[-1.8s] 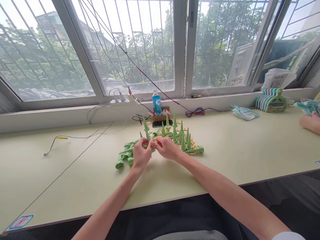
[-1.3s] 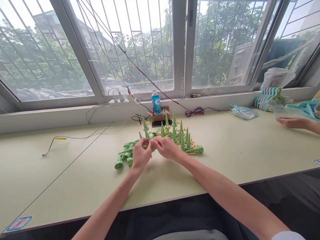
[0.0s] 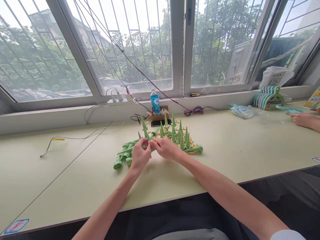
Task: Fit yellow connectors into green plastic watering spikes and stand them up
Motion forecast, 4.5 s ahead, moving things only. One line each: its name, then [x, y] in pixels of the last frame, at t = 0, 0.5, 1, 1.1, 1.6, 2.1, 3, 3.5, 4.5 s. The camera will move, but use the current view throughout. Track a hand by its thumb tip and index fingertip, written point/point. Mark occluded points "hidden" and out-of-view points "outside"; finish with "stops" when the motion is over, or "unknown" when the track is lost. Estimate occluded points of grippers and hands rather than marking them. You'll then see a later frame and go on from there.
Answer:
right hand: [150, 142]/[156, 150] [150, 142]/[156, 150] [149, 143]/[156, 150] [149, 143]/[156, 150] [149, 143]/[157, 150] [149, 142]/[156, 150] [152, 139]/[154, 149] [155, 138]/[156, 149] [155, 140]/[155, 142]

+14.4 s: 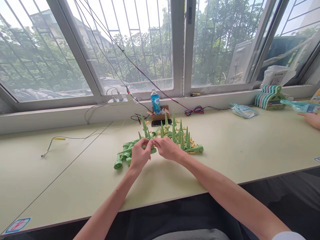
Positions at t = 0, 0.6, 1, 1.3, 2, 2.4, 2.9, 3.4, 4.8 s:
green plastic watering spike: [150, 141] [151, 142] [151, 142] [151, 142] [151, 142] [151, 141] [151, 141] [152, 141] [151, 148]

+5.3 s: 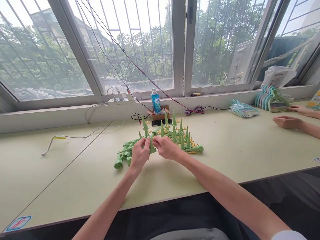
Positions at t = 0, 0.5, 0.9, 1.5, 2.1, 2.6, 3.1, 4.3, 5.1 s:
right hand: [155, 143]/[156, 148] [155, 141]/[158, 147] [154, 139]/[158, 147] [154, 139]/[156, 149] [155, 139]/[161, 149] [154, 141]/[160, 150] [154, 141]/[159, 151] [155, 142]/[160, 152] [155, 142]/[161, 152]

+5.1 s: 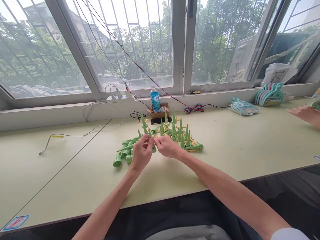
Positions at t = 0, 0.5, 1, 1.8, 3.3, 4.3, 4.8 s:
right hand: [154, 140]/[161, 150] [153, 140]/[160, 150] [153, 140]/[160, 150] [155, 142]/[159, 152] [154, 142]/[159, 151] [153, 141]/[157, 152] [153, 143]/[156, 154]

